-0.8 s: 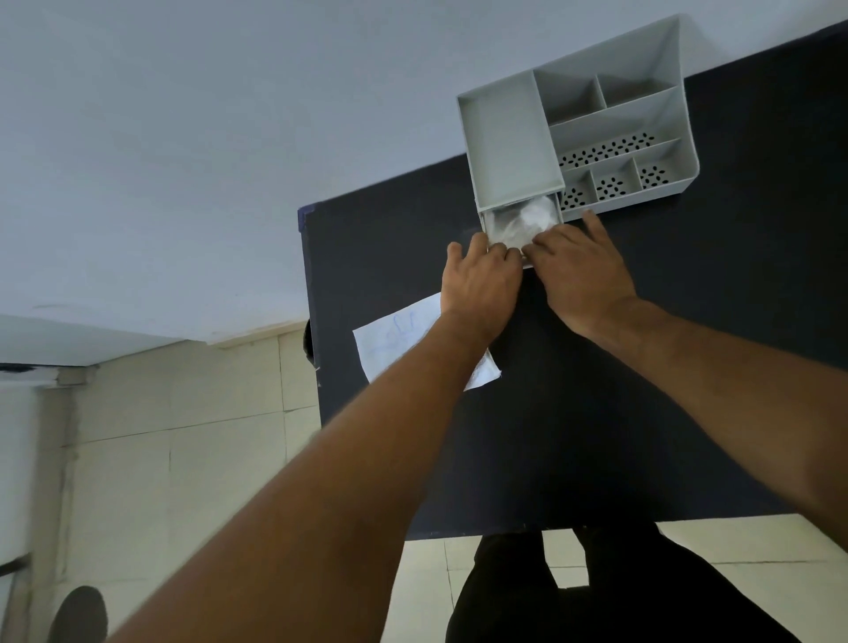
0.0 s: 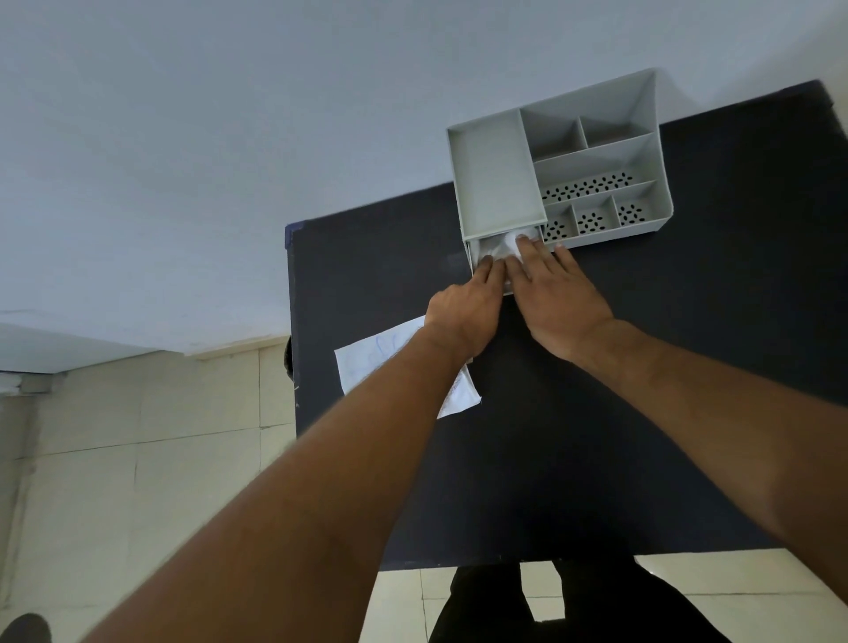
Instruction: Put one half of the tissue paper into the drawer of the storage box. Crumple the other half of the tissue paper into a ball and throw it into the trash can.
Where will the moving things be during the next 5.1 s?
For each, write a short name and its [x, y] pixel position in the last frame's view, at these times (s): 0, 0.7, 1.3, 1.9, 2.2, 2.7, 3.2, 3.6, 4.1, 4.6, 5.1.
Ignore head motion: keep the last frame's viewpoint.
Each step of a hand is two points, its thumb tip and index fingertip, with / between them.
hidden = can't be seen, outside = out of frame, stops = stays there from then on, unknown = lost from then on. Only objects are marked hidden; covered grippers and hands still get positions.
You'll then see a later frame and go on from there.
small grey plastic drawer: [507, 262] [507, 261] [509, 260] [510, 252] [507, 254] [512, 251] [508, 246] stops
left hand: [492, 299]/[500, 255] [491, 293]/[489, 277] [496, 289]/[494, 274] [499, 274]/[503, 262] [482, 295]/[489, 271] [481, 279]/[498, 249] [481, 271]/[498, 239] [476, 266]/[486, 228] [474, 252]/[481, 206] [477, 255]/[492, 202] [440, 349]/[408, 307]
right hand: [525, 290]/[511, 246] [525, 291]/[513, 261] [516, 290]/[511, 259] [529, 283]/[526, 269] [533, 279]/[530, 263] [544, 272]/[536, 250] [534, 263]/[521, 235] [533, 252]/[525, 232] [532, 240]/[522, 204] [530, 250]/[515, 205] [467, 364]/[460, 308]

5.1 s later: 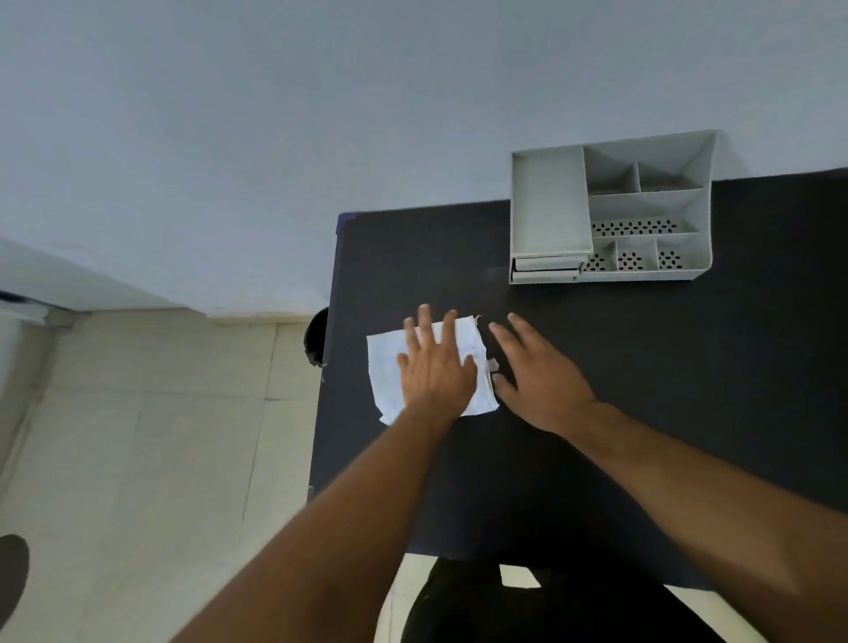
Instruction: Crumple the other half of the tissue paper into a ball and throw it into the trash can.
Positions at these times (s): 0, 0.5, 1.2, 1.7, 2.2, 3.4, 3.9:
white tissue half with ragged edge: [431, 369] [462, 394] [335, 407] [288, 474] outside [79, 454] [200, 341]
left hand: [470, 354]/[447, 310] [429, 429]/[411, 391] [344, 413]/[339, 403] [292, 491]/[297, 468] [180, 642]/[188, 629] [81, 444]/[93, 441] [172, 354]/[182, 334]
right hand: [495, 372]/[497, 320] [443, 428]/[439, 360] [335, 436]/[334, 404] [286, 488]/[283, 436] outside/[163, 640] [74, 464]/[78, 440] [201, 341]/[213, 331]

